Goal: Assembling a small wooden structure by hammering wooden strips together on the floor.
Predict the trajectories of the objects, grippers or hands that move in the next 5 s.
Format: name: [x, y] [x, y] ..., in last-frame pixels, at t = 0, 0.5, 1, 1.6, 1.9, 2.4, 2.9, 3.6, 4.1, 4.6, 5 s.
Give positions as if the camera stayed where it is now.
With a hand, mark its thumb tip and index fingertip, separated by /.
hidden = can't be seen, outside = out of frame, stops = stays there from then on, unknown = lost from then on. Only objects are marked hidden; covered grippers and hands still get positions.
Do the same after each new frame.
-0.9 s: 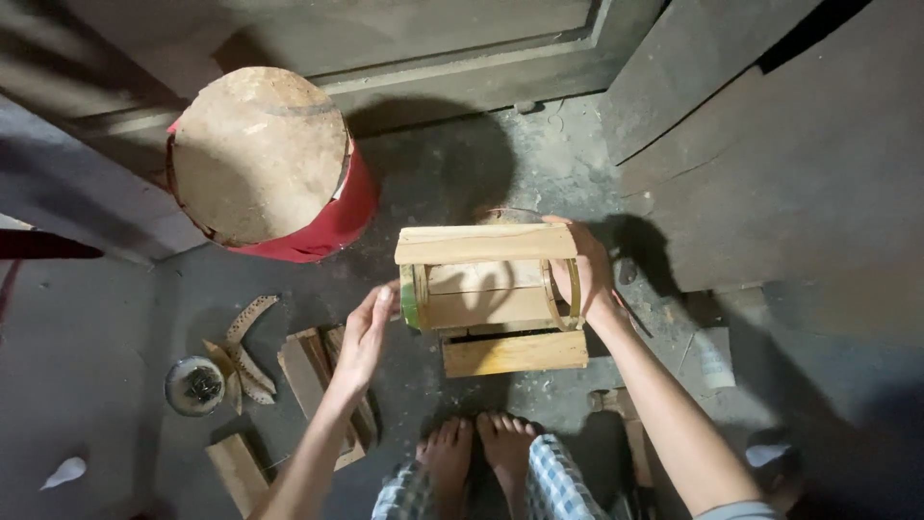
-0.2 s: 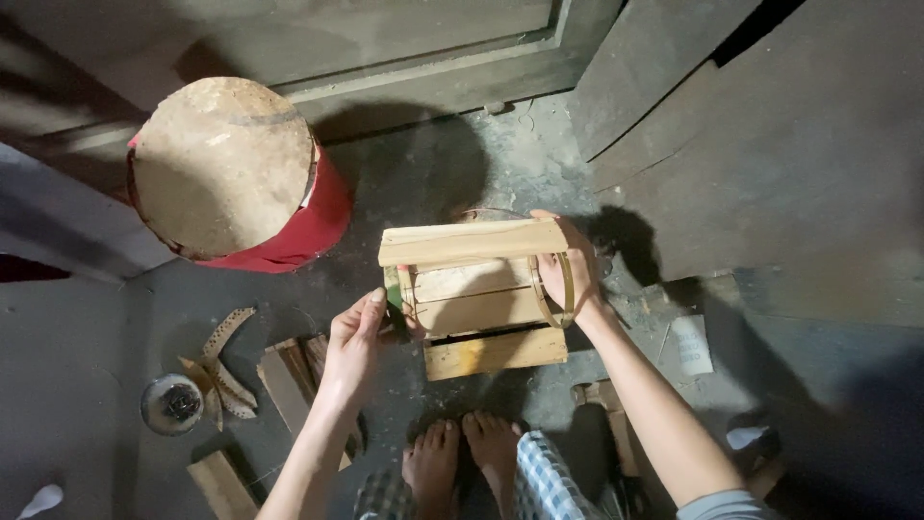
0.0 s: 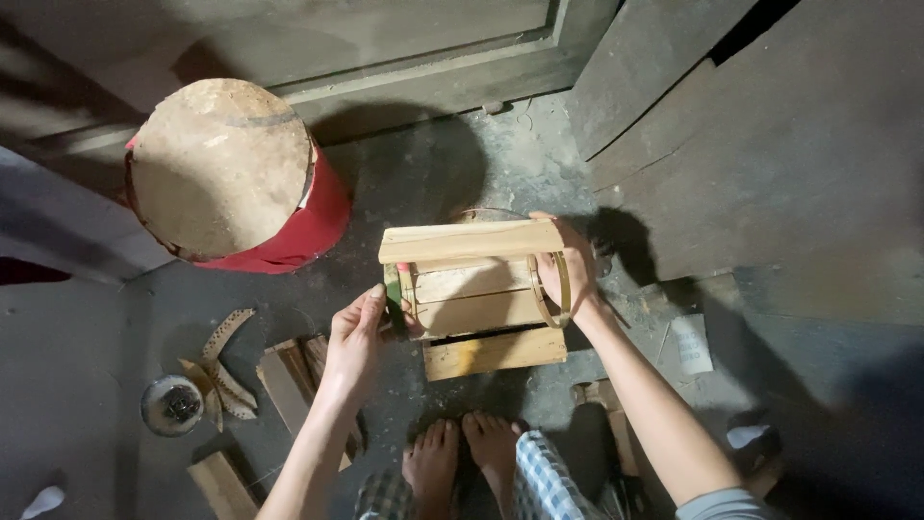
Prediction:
left hand: [378, 286]/[405, 300] [378, 285]/[406, 302] [370, 282]/[407, 298] [403, 294]/[400, 288] [403, 291]/[406, 289] [402, 289]/[402, 287] [409, 291]/[407, 290] [408, 294]/[409, 286] [408, 291]/[409, 280] [409, 293]/[407, 286] [408, 296]/[403, 288]
right hand: [533, 239]/[529, 213] [542, 250]/[546, 234] [532, 277]/[540, 263] [535, 277]/[532, 272] stops

